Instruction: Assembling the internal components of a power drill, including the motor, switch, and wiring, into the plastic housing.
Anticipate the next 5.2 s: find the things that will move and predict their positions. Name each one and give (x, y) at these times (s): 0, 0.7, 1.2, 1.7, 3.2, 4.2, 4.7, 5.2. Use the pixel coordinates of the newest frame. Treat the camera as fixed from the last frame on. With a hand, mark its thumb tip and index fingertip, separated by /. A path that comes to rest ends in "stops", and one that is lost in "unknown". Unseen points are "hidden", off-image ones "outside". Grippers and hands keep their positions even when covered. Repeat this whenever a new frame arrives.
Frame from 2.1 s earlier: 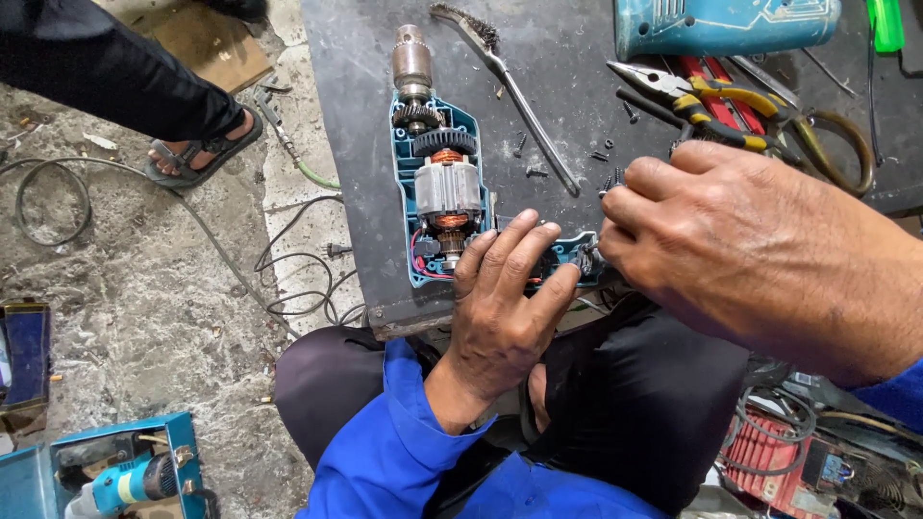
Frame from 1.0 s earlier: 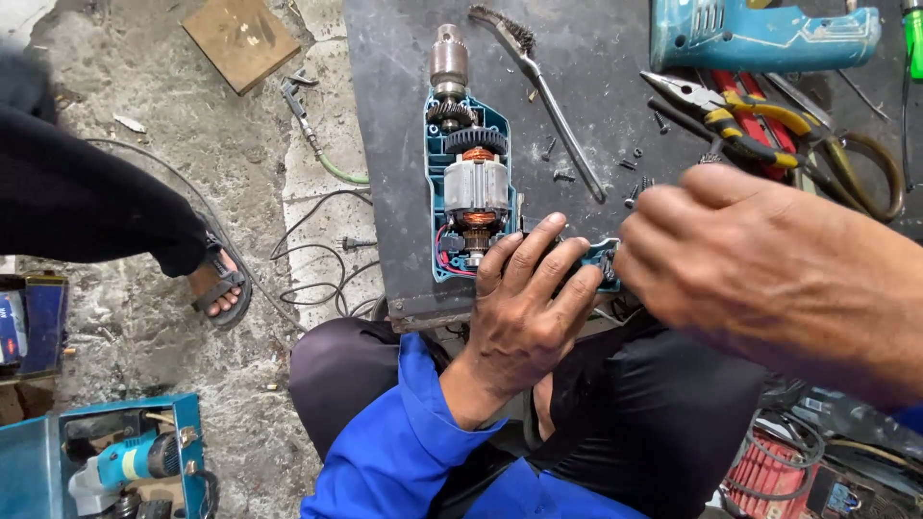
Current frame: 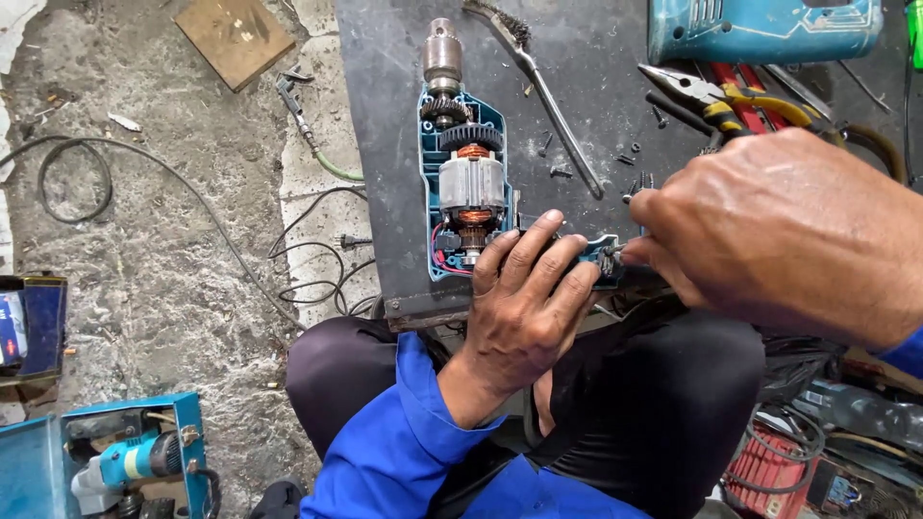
small red-handled screwdriver: (620, 249) (629, 247) (619, 243) hidden (643, 272) hidden hidden hidden
left hand: (601, 284)/(594, 267) (594, 282)/(592, 262) (585, 274)/(588, 260) (583, 271)/(587, 257) (599, 283)/(593, 261) (596, 284)/(592, 264) (593, 282)/(588, 263) (587, 280)/(589, 263)
right hand: (633, 254)/(691, 240) (656, 255)/(671, 246) (633, 258)/(681, 252) (638, 257)/(669, 254) (703, 284)/(695, 280) (663, 272)/(682, 284) (647, 296)/(671, 264) (640, 283)/(678, 309)

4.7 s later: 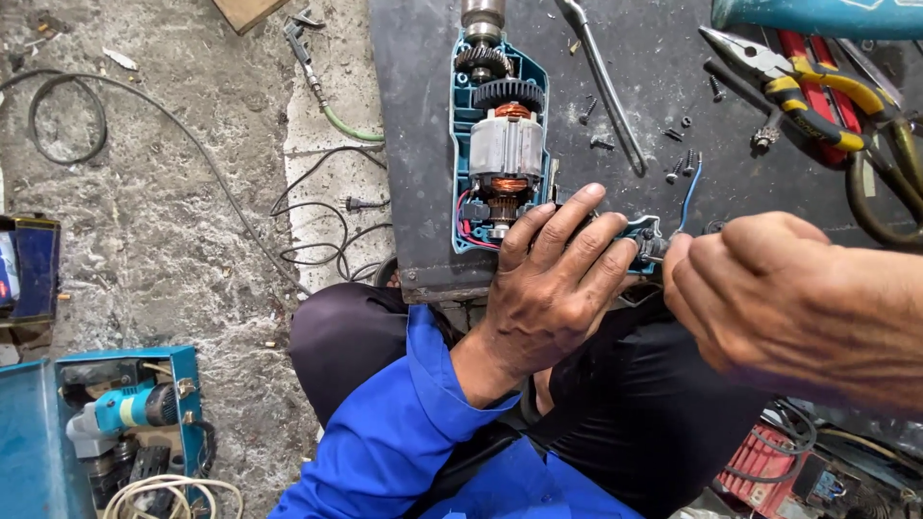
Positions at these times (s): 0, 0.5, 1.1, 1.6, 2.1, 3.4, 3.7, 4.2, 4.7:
left hand: (636, 266)/(629, 245) (630, 264)/(630, 245) (641, 272)/(632, 245) (641, 267)/(633, 243) (641, 267)/(636, 240) (644, 267)/(635, 239) (643, 268)/(634, 239) (641, 266)/(637, 240) (633, 258)/(648, 222)
right hand: (692, 286)/(721, 253) (683, 270)/(720, 301) (709, 259)/(731, 294) (764, 263)/(743, 248) (757, 254)/(730, 246) (693, 243)/(745, 232) (690, 247)/(751, 240) (681, 262)/(746, 263) (696, 251)/(726, 255)

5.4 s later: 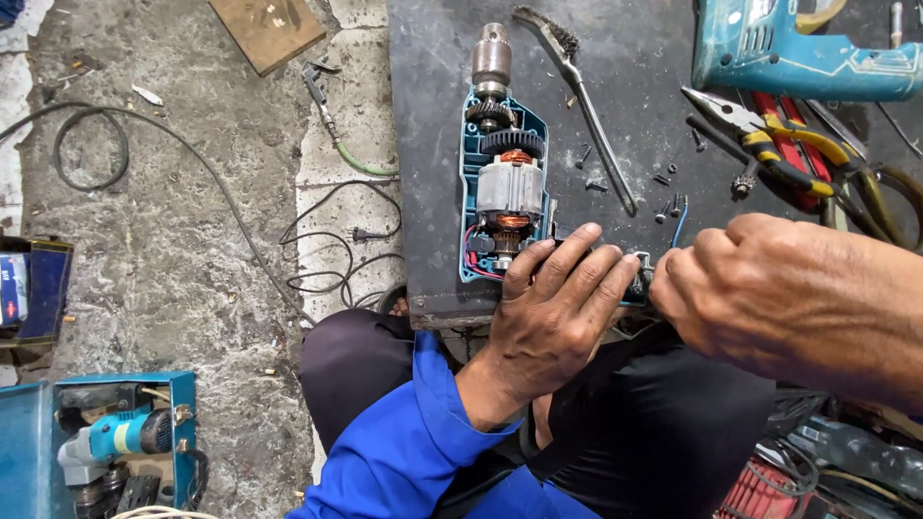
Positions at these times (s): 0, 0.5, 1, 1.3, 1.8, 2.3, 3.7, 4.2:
small red-handled screwdriver: hidden (668, 272) (664, 270) (662, 269) (664, 269) (666, 270) (668, 297) (659, 295)
left hand: (626, 292)/(634, 258) (619, 283)/(633, 264) (625, 291)/(626, 278) (618, 286)/(624, 276) (626, 295)/(625, 273) (617, 286)/(626, 277) (637, 308)/(627, 278) (634, 308)/(626, 277)
right hand: (677, 294)/(717, 290) (721, 290)/(706, 275) (682, 295)/(718, 290) (676, 276)/(712, 274) (684, 285)/(720, 291) (701, 279)/(708, 275) (699, 307)/(717, 312) (706, 308)/(721, 313)

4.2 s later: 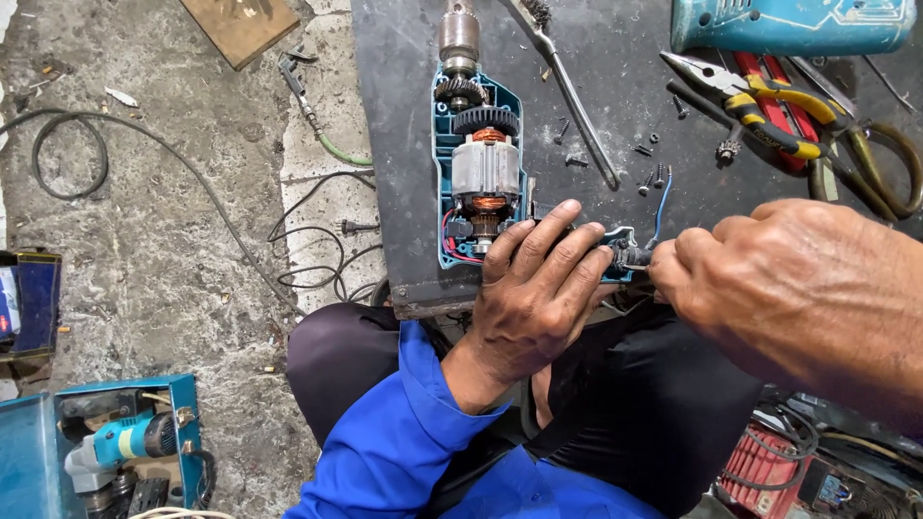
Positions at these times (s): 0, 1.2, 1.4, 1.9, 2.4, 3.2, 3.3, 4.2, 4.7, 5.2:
left hand: (616, 282)/(607, 251) (620, 280)/(607, 253) (618, 280)/(608, 253) (604, 272)/(608, 254) (613, 279)/(609, 253) (615, 280)/(608, 257) (604, 276)/(617, 256) (597, 276)/(605, 274) (596, 277)/(603, 266) (594, 274)/(602, 264)
right hand: (691, 278)/(706, 283) (653, 287)/(705, 284) (648, 294)/(703, 287) (671, 291)/(670, 245) (679, 293)/(681, 255) (655, 293)/(708, 294) (661, 289)/(701, 289) (664, 268)/(665, 240) (666, 272)/(666, 247) (679, 268)/(694, 278)

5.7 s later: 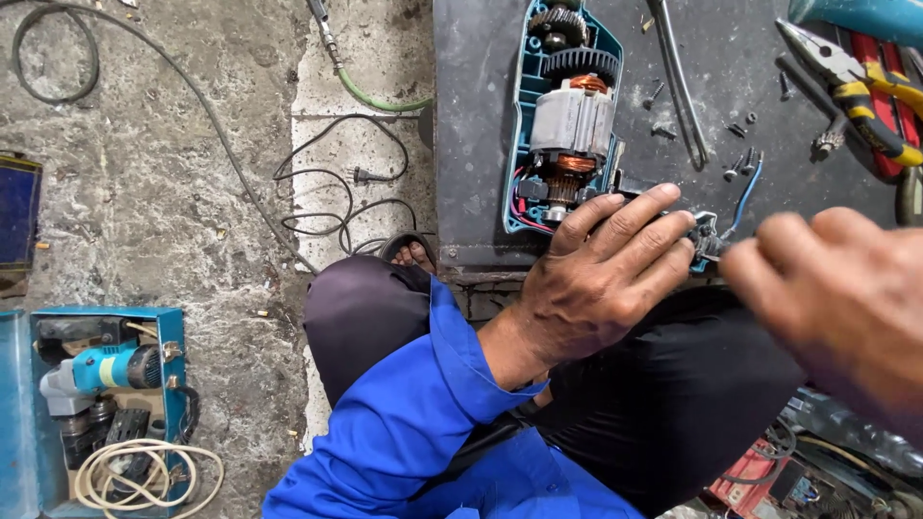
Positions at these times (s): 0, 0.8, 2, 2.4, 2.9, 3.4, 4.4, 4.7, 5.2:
small red-handled screwdriver: (712, 258) (715, 260) (715, 252) (756, 216) (751, 233) (744, 235) (722, 225) (746, 228) (741, 221)
left hand: (676, 258)/(684, 253) (678, 262)/(687, 255) (690, 254)/(692, 249) (698, 265)/(687, 246) (701, 267)/(680, 250) (682, 256)/(692, 259) (672, 249)/(667, 257) (680, 251)/(670, 259) (674, 246)/(670, 256)
right hand: (781, 271)/(768, 277) (744, 284)/(745, 248) (763, 277)/(778, 263) (758, 242)/(812, 241) (748, 253)/(818, 259) (729, 251)/(814, 260) (778, 252)/(783, 232) (748, 251)/(778, 226) (751, 236)/(798, 236)

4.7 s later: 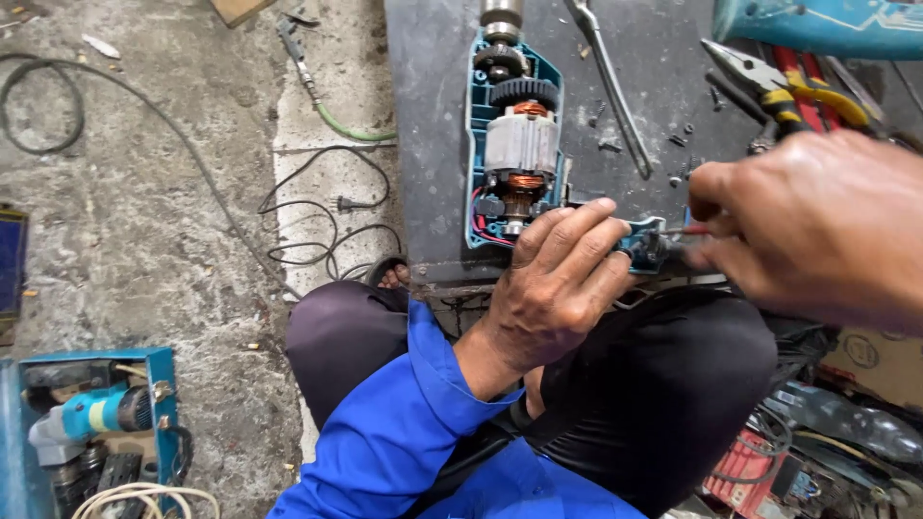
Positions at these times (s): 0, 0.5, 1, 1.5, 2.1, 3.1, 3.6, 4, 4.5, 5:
open teal drill housing with motor: (524, 153) (522, 151) (525, 155) (535, 151) (542, 149) (528, 149) stops
small red-handled screwdriver: (695, 231) (690, 224) (742, 222) (704, 274) (710, 277) (713, 282) (730, 290) (672, 318) (602, 314) (593, 317)
left hand: (627, 255)/(621, 264) (622, 252)/(623, 261) (648, 278)/(629, 265) (586, 264)/(595, 264) (600, 252)/(589, 249) (521, 241)/(533, 249) (532, 244)/(541, 246) (545, 255)/(552, 248) stops
right hand: (698, 252)/(723, 227) (699, 238)/(742, 235) (719, 232)/(801, 249) (699, 253)/(703, 232) (703, 250)/(708, 234) (714, 248)/(701, 237) (718, 256)/(714, 241) (665, 289)/(655, 258) (599, 288)/(595, 257) (595, 304)/(593, 257)

